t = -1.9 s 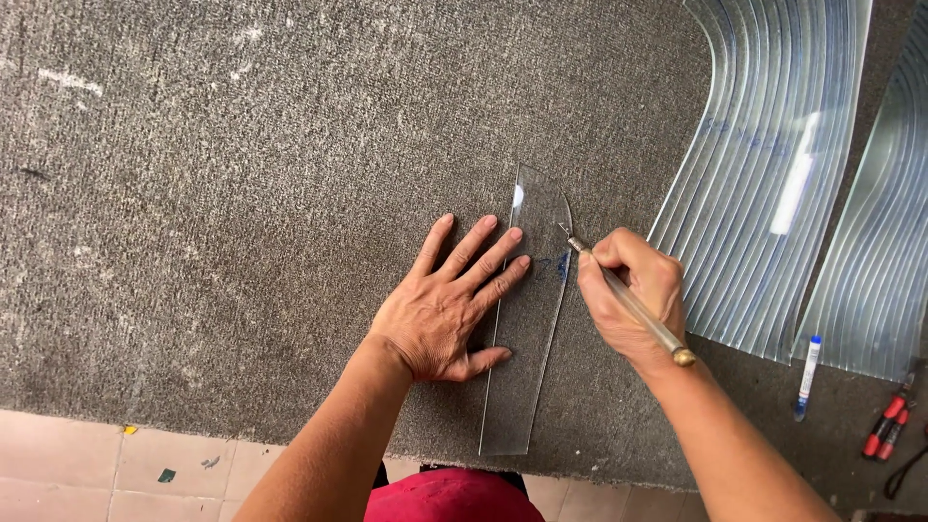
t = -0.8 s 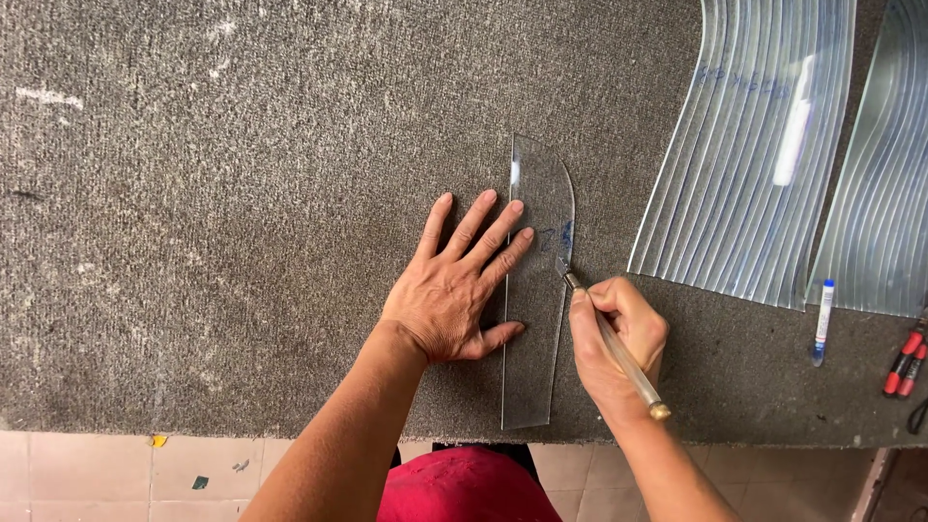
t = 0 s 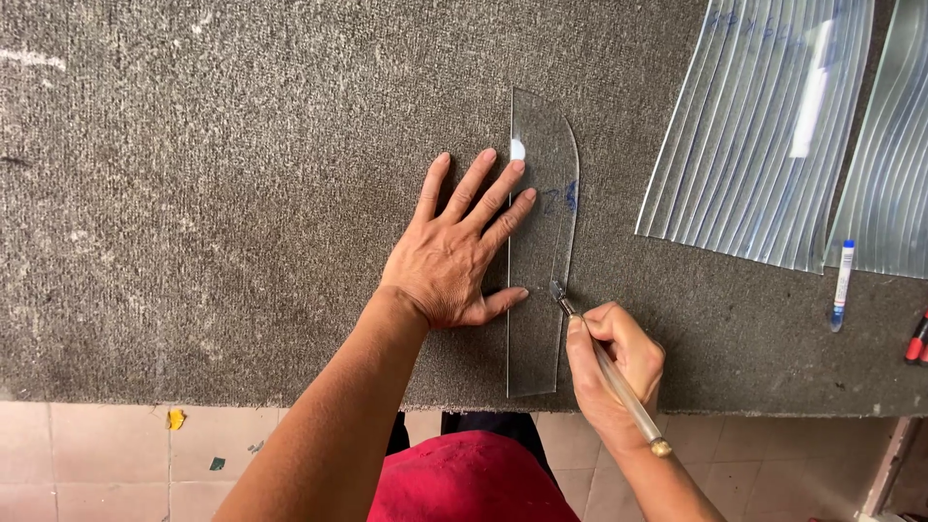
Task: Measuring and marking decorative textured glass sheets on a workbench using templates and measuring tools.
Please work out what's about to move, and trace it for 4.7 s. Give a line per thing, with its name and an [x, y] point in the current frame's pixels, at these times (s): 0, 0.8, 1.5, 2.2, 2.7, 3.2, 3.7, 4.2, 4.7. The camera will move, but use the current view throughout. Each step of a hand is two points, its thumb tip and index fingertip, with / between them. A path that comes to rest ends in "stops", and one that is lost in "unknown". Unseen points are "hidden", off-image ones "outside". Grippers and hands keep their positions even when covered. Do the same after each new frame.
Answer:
glass cutter with brass end: [610, 370] [606, 440] [683, 472] [634, 298] [666, 309] [674, 307] [612, 265] [629, 234] [662, 250]
blade-shaped clear glass piece: [539, 246] [539, 246] [539, 246] [545, 229] [575, 222] [561, 201] [473, 120] stops
narrow curved glass strip: hidden hidden hidden hidden hidden [683, 223] [661, 117] [686, 47] outside
left hand: [521, 294]/[528, 188] [525, 294]/[530, 191] [518, 290]/[505, 220] [568, 321]/[562, 356] [646, 330]/[641, 386] [618, 312]/[634, 352] [379, 325]/[322, 325] [633, 95]/[613, 91] [614, 31]/[602, 22]
right hand: [574, 326]/[587, 353] [570, 394]/[582, 419] [631, 431]/[627, 427] [616, 311]/[603, 330] [633, 344]/[643, 375] [636, 339]/[620, 367] [583, 288]/[607, 317] [607, 260]/[633, 271] [656, 263]/[667, 278]

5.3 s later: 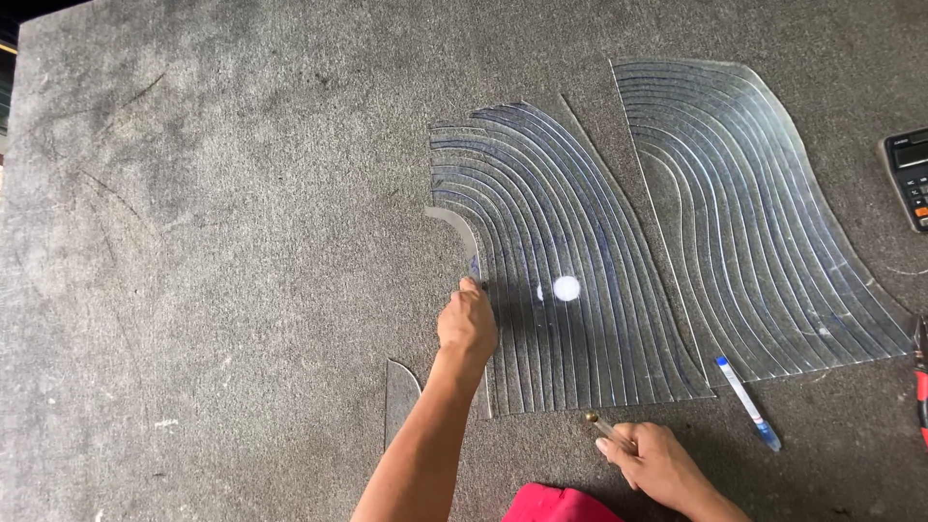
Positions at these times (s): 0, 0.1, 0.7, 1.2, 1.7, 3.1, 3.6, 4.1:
glass cutter with brass end: [613, 434] [618, 429] [615, 433] [615, 433] [617, 432] hidden hidden outside
blade-shaped clear glass piece: [400, 403] [400, 403] [400, 403] [400, 403] [408, 473] [389, 501] stops
left hand: [476, 306]/[463, 293] [488, 314]/[459, 278] [463, 305]/[469, 298] [462, 312]/[460, 295] [403, 510]/[387, 521] unknown

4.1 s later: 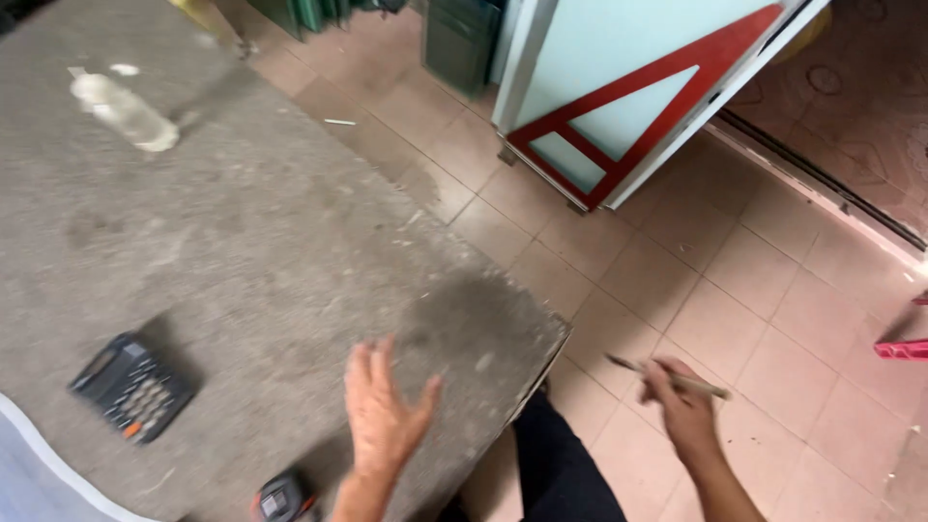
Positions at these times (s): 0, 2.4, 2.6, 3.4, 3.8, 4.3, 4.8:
glass cutter with brass end: [670, 377] outside outside outside outside outside outside
right hand: [650, 372]/[639, 368] outside outside outside outside outside outside

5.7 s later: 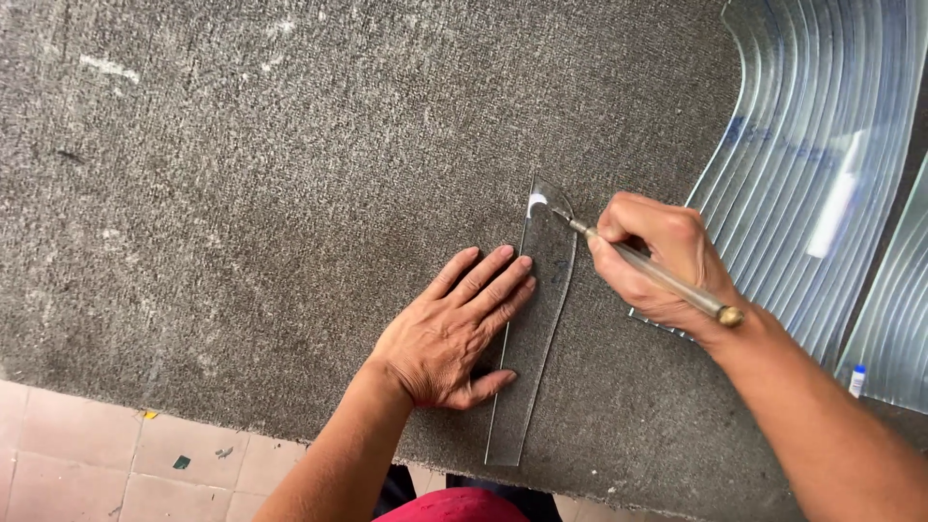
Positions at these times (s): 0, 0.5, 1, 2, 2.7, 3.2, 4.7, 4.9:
glass cutter with brass end: [647, 265] [631, 310] [624, 343] [595, 423] [575, 489] outside [632, 439] [637, 459]
blade-shaped clear glass piece: [532, 326] [532, 326] [532, 326] [532, 326] [532, 326] [532, 326] [567, 318] [581, 318]
left hand: [508, 380]/[530, 280] [508, 378]/[530, 278] [504, 379]/[534, 284] [511, 367]/[535, 285] [511, 368]/[532, 287] [511, 372]/[533, 293] [578, 425]/[575, 459] [595, 422]/[593, 456]
right hand: [598, 240]/[618, 256] [592, 266]/[601, 292] [598, 297]/[596, 320] [575, 369]/[567, 385] [546, 431]/[554, 458] [532, 491]/outside [643, 434]/[636, 449] [641, 461]/[642, 467]

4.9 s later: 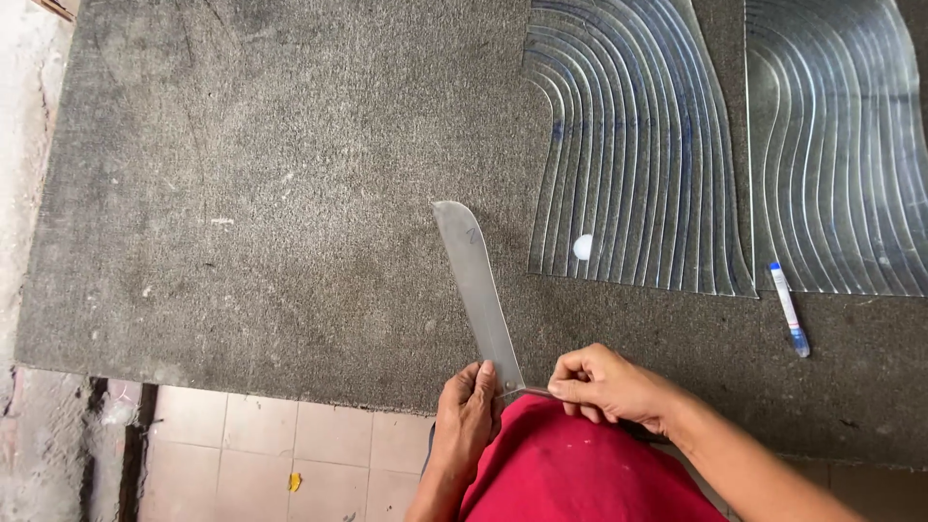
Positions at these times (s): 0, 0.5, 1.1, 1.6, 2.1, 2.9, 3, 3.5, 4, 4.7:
glass cutter with brass end: [548, 391] [545, 385] [534, 336] [524, 327] [530, 337] [477, 262] [476, 257] [485, 146] [486, 148] [505, 125]
blade-shaped clear glass piece: [480, 297] [482, 293] [478, 283] [468, 282] [467, 285] [435, 280] [432, 267] [444, 237] [440, 221] [387, 195]
left hand: [489, 362]/[498, 390] [493, 361]/[502, 391] [482, 344]/[497, 389] [482, 345]/[503, 378] [484, 354]/[493, 389] [388, 240]/[418, 257] [387, 216]/[413, 242] [426, 198]/[432, 235] [430, 186]/[432, 221] [385, 191]/[384, 204]
right hand: [550, 392]/[557, 399] [551, 386]/[557, 391] [513, 366]/[528, 388] [504, 353]/[520, 382] [504, 363]/[528, 389] [455, 284]/[488, 299] [453, 275]/[489, 286] [451, 161]/[492, 197] [457, 158]/[496, 196] [487, 145]/[509, 168]

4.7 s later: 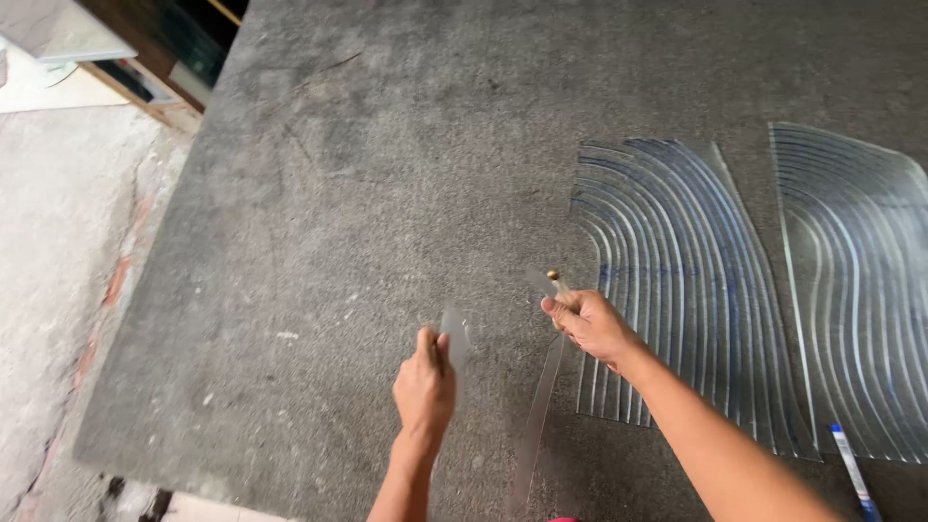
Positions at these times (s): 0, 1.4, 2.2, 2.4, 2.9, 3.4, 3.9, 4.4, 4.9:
glass cutter with brass end: [563, 290] outside outside outside outside outside outside outside outside
blade-shaped clear glass piece: [451, 355] [528, 361] [528, 361] [528, 361] [528, 361] [528, 361] [508, 407] [510, 402] [441, 395]
narrow curved glass strip: [551, 370] [615, 309] [623, 313] [631, 314] [657, 325] stops
white marker with blue cap: [853, 471] [853, 471] [853, 471] [853, 471] [853, 471] [853, 471] [853, 471] [853, 471] outside
left hand: [445, 338]/[442, 348] [594, 321]/[588, 312] [591, 314]/[604, 319] [604, 322]/[609, 320] [620, 454]/[630, 376] [631, 444]/[638, 378] [507, 451]/[480, 431] [486, 437]/[463, 425] [592, 501]/[574, 471]
right hand: [544, 306]/[565, 330] outside outside outside/[802, 521] outside/[882, 521] [861, 521]/[872, 519] outside outside outside

